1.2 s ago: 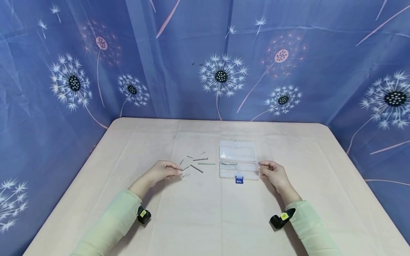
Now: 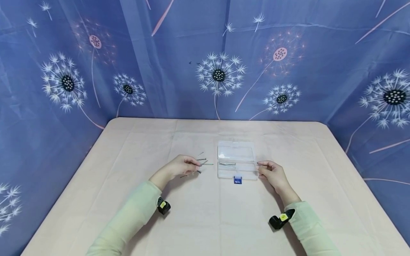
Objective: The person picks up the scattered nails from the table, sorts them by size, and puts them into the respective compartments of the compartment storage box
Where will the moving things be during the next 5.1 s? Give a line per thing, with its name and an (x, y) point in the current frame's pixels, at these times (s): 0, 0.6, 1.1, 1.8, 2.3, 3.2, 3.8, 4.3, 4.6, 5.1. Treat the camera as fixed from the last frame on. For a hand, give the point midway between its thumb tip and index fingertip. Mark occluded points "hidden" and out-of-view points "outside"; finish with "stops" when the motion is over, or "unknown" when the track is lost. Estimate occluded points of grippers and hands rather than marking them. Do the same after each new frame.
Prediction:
long silver nail: (203, 163) (211, 159) (222, 157) (230, 160) (229, 164) hidden hidden hidden hidden hidden
left hand: (201, 167) (210, 162) (219, 158) (228, 158) (229, 159) (216, 155) (206, 159) (200, 163) stops

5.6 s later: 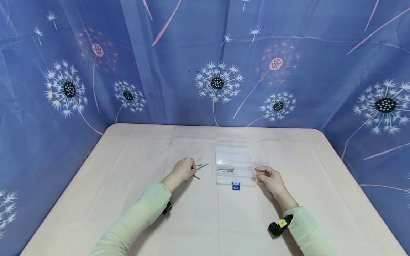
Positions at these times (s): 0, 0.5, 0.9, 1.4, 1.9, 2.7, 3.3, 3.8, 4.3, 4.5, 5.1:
long silver nail: (202, 166) (201, 166) (201, 166) (201, 168) (207, 164) (223, 164) (228, 165) (227, 167) (228, 167) (228, 168) hidden
left hand: (197, 171) (196, 168) (197, 168) (197, 167) (202, 163) (217, 162) (225, 164) (223, 164) (225, 169) (225, 169) (217, 160)

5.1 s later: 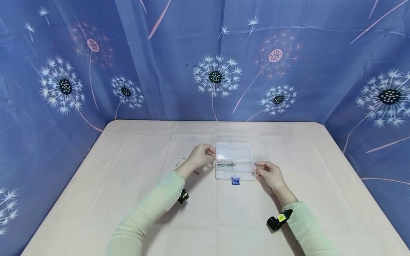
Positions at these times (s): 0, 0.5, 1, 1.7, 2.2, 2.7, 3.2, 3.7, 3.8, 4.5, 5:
long silver nail: (197, 162) (197, 162) (197, 162) (197, 162) (196, 161) (195, 160) (195, 161) (197, 160) (197, 159) (205, 154) (217, 155)
left hand: (216, 156) (207, 158) (198, 162) (194, 162) (193, 163) (194, 163) (193, 163) (194, 161) (194, 161) (201, 156) (213, 157)

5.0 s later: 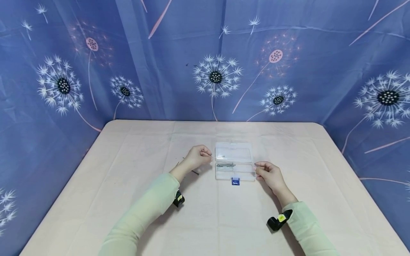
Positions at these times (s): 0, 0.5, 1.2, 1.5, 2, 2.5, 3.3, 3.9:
long silver nail: (218, 156) (224, 159) (227, 163) hidden hidden hidden hidden hidden
left hand: (213, 157) (220, 158) (225, 160) (224, 160) (215, 154) (198, 154) (189, 168) (190, 169)

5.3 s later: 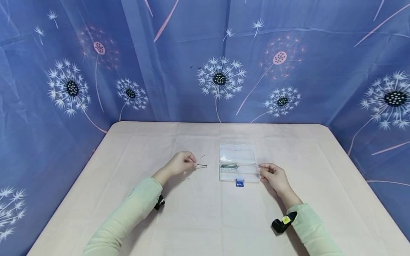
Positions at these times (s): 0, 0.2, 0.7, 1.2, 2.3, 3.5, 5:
long dark steel nail: (201, 165) (203, 163) (217, 160) (228, 160) (231, 164) hidden hidden
left hand: (197, 164) (199, 163) (211, 160) (223, 160) (228, 163) (209, 150) (205, 159)

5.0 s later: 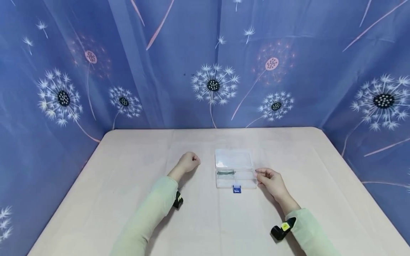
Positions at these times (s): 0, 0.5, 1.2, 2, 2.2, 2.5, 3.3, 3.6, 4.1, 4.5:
small thin nail: (200, 163) (203, 164) (223, 168) (226, 178) (224, 178) (222, 179) stops
left hand: (201, 164) (205, 165) (222, 169) (227, 176) (226, 176) (223, 176) (196, 179) (188, 181) (182, 187) (182, 190)

